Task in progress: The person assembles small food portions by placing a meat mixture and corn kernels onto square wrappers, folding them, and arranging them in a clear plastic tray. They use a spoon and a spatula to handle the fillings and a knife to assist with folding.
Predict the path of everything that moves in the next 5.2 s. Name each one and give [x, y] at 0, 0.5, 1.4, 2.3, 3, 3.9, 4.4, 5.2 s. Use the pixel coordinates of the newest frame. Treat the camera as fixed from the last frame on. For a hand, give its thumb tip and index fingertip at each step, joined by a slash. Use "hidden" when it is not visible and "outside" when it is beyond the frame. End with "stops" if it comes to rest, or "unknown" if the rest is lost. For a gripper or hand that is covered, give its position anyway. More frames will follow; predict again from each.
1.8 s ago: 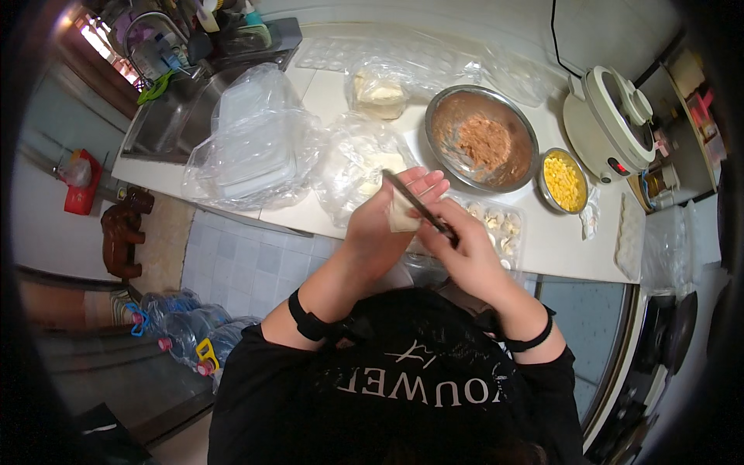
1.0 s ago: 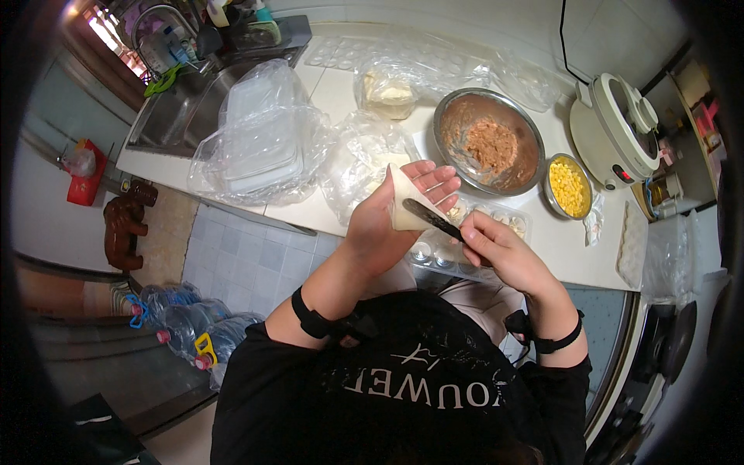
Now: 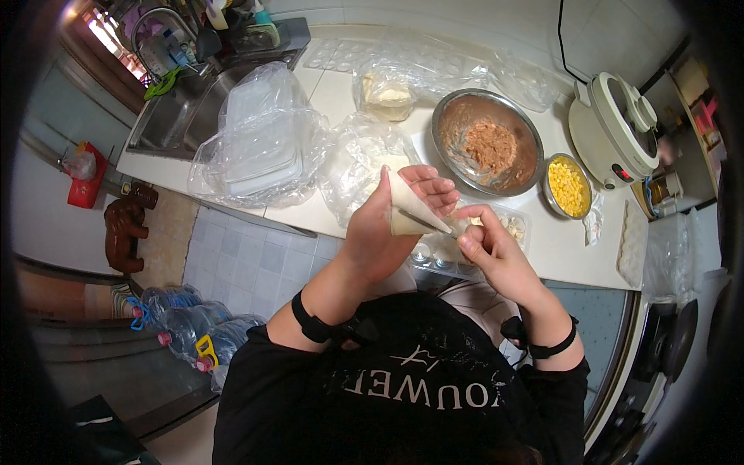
flat metal filling spatula: [432, 226] [427, 242] [441, 233] [449, 229] [449, 233] [506, 237] [512, 263] [574, 242]
folded wonton: [410, 208] [408, 221] [421, 215] [398, 214] [417, 206] [483, 209] [495, 242] [497, 240]
left hand: [382, 166]/[429, 169] [379, 248]/[448, 137] [402, 162]/[458, 161] [366, 156]/[388, 173] [398, 163]/[434, 180] [467, 213]/[468, 204] [485, 252]/[479, 241] [487, 246]/[483, 236]
right hand: [461, 236]/[452, 233] [465, 260]/[449, 230] [471, 257]/[448, 222] [478, 252]/[467, 222] [465, 254]/[459, 224] [521, 256]/[518, 234] [523, 273]/[522, 264] [584, 262]/[583, 254]

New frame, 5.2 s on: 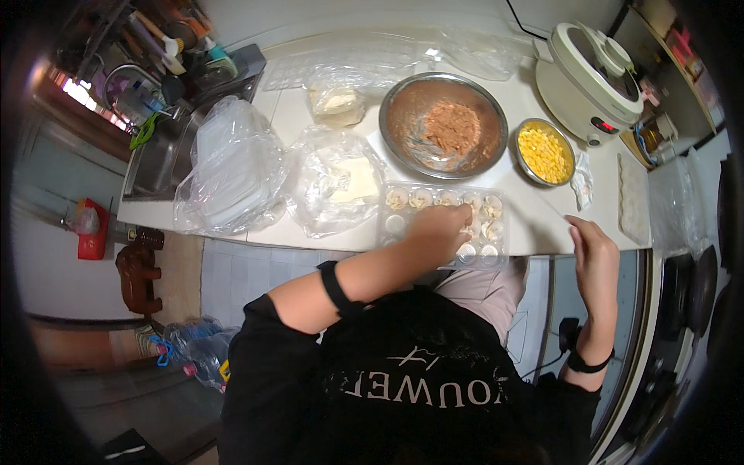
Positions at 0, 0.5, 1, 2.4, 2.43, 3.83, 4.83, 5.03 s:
flat metal filling spatula: [558, 212] [544, 215] [554, 201] [476, 155] [476, 156] [399, 158] [412, 184] [483, 145]
square wonton wrapper: [353, 180] [364, 179] [309, 147] [359, 177] [359, 177] [375, 160] [348, 166] [340, 164]
left hand: [464, 231]/[458, 222] [368, 196]/[363, 184] [291, 144]/[295, 138] [330, 156]/[358, 149] [331, 156]/[358, 149] [333, 143]/[380, 125] [311, 154]/[343, 131] [302, 155]/[333, 134]
right hand: [573, 232]/[570, 222] [558, 237]/[553, 230] [564, 225]/[558, 216] [500, 152]/[491, 152] [499, 154]/[490, 153] [453, 194]/[411, 158] [464, 205]/[426, 176] [512, 165]/[495, 148]

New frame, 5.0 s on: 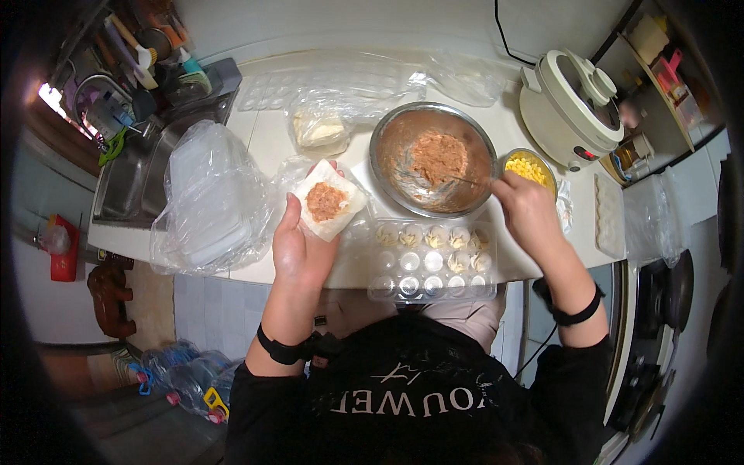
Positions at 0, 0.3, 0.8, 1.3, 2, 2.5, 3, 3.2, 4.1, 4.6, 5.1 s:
flat metal filling spatula: [474, 181] [474, 168] [469, 173] [467, 187] [384, 205] [383, 219] [371, 215] [374, 229] [445, 185] [379, 233] [369, 231]
square wonton wrapper: [329, 201] [330, 202] [332, 203] [333, 205] [349, 202] [352, 210] [348, 208] [341, 208] [347, 229] [353, 239] [342, 235]
right hand: [503, 201]/[486, 184] [495, 175]/[489, 172] [490, 179]/[486, 179] [491, 185]/[487, 188] [436, 226]/[413, 206] [443, 236]/[400, 217] [427, 252]/[387, 222] [426, 254]/[384, 228] [466, 224]/[455, 226] [515, 190]/[514, 183] [503, 190]/[500, 174]

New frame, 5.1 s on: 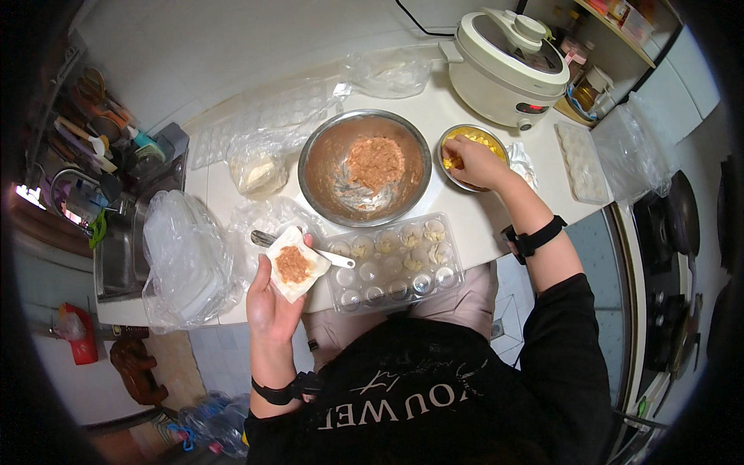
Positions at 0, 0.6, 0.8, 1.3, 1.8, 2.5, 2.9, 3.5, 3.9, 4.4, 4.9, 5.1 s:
flat metal filling spatula: [319, 253] [316, 250] [316, 249] [321, 248] [287, 226] [266, 231] [261, 235] [275, 239] [339, 213] [327, 265] [329, 266] [356, 210]
square wonton wrapper: [295, 264] [294, 262] [294, 261] [299, 258] [323, 251] [302, 253] [297, 254] [301, 267] [288, 267] [294, 262] [293, 263] [299, 263]
pinch of corn kernels: hidden hidden hidden [479, 152] [327, 235] [303, 244] [299, 252] [301, 268] [289, 266] [291, 264] stops
left hand: [261, 254]/[291, 233] [259, 251]/[289, 231] [260, 250]/[290, 231] [262, 247]/[294, 228] [289, 238]/[330, 222] [269, 245]/[299, 221] [264, 248]/[292, 226] [266, 252]/[306, 233] [256, 262]/[288, 239] [259, 259]/[292, 230] [258, 260]/[288, 232] [264, 256]/[300, 234]
right hand: [453, 172]/[447, 157] [458, 162]/[457, 158] [461, 158]/[462, 156] [478, 151]/[477, 151] [329, 244]/[323, 237] [295, 246]/[285, 237] [301, 263]/[284, 255] [342, 261]/[326, 246] [358, 237]/[353, 220] [375, 282]/[331, 266] [383, 274]/[332, 261] [380, 245]/[363, 231]

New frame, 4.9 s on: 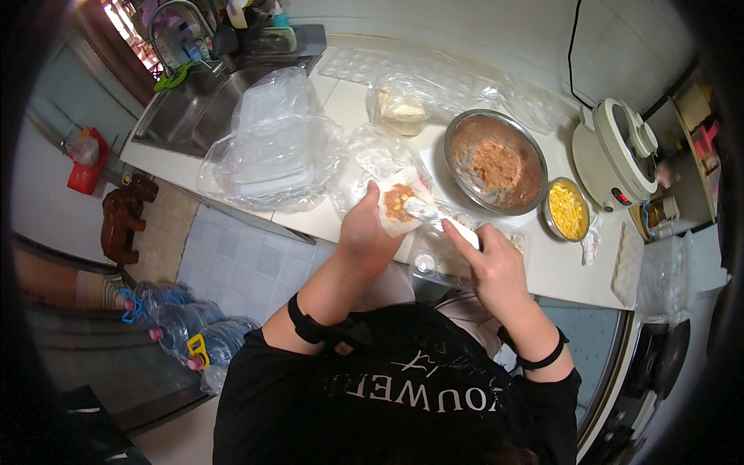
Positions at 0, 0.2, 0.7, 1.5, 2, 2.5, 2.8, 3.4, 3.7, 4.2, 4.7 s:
flat metal filling spatula: [442, 221] [489, 189] [462, 184] [439, 228] [433, 236] [431, 239] [427, 245] [427, 248] [430, 248] [459, 247] [447, 249]
square wonton wrapper: [402, 202] [409, 205] [422, 223] [401, 217] [405, 219] [411, 219] [413, 226] [417, 235] [419, 232] [394, 215] [402, 221]
pinch of corn kernels: [400, 203] [407, 204] [425, 224] hidden hidden hidden hidden hidden hidden hidden hidden
left hand: [373, 180]/[413, 173] [383, 180]/[424, 181] [406, 197]/[438, 200] [378, 180]/[416, 178] [386, 182]/[423, 181] [374, 177]/[434, 188] [385, 206]/[445, 164] [407, 179]/[469, 188] [413, 192]/[442, 165] [385, 182]/[406, 153] [398, 188]/[423, 169]
right hand: [478, 254]/[454, 217] [491, 228]/[485, 209] [446, 217]/[449, 215] [468, 240]/[463, 254] [462, 246]/[464, 260] [457, 254]/[446, 233] [459, 267]/[445, 240] [464, 269]/[444, 239] [456, 268]/[452, 231] [475, 268]/[477, 248] [469, 269]/[467, 253]

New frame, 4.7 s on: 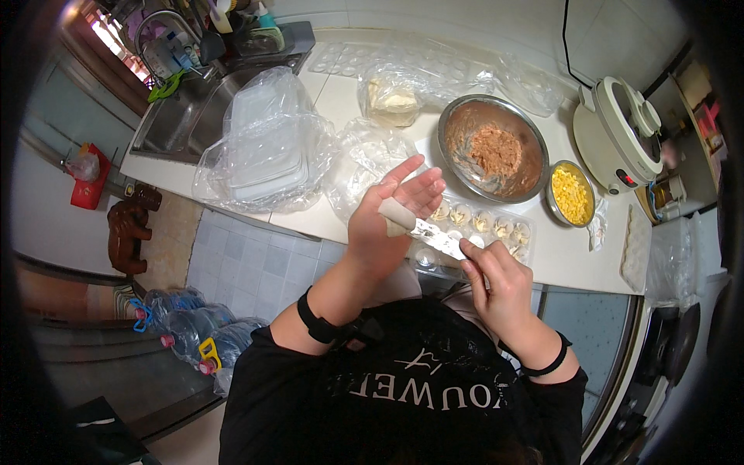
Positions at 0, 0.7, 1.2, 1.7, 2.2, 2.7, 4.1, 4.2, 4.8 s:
flat metal filling spatula: [445, 242] [450, 250] [472, 252] [503, 267] [492, 259] [523, 252] [551, 229] [551, 230] [555, 235]
square wonton wrapper: [398, 215] [421, 223] [442, 225] [483, 246] [473, 240] [471, 242] [466, 253] stops
clear plastic bag holding a wrapper stack: [395, 92] [395, 92] [395, 92] [395, 92] [395, 92] [395, 92] [402, 80] [399, 83] [386, 70]
left hand: [391, 182]/[416, 160] [409, 188]/[429, 197] [430, 222]/[429, 214] [479, 254]/[474, 243] [467, 252]/[458, 242] [467, 248]/[456, 244] [386, 73]/[380, 73] [374, 71]/[370, 69] [389, 51]/[379, 30]
right hand: [469, 261]/[467, 246] [463, 264]/[464, 249] [485, 266]/[486, 257] [517, 279]/[519, 277] [503, 271]/[505, 267] [549, 271]/[549, 266] [552, 248]/[552, 240] stops

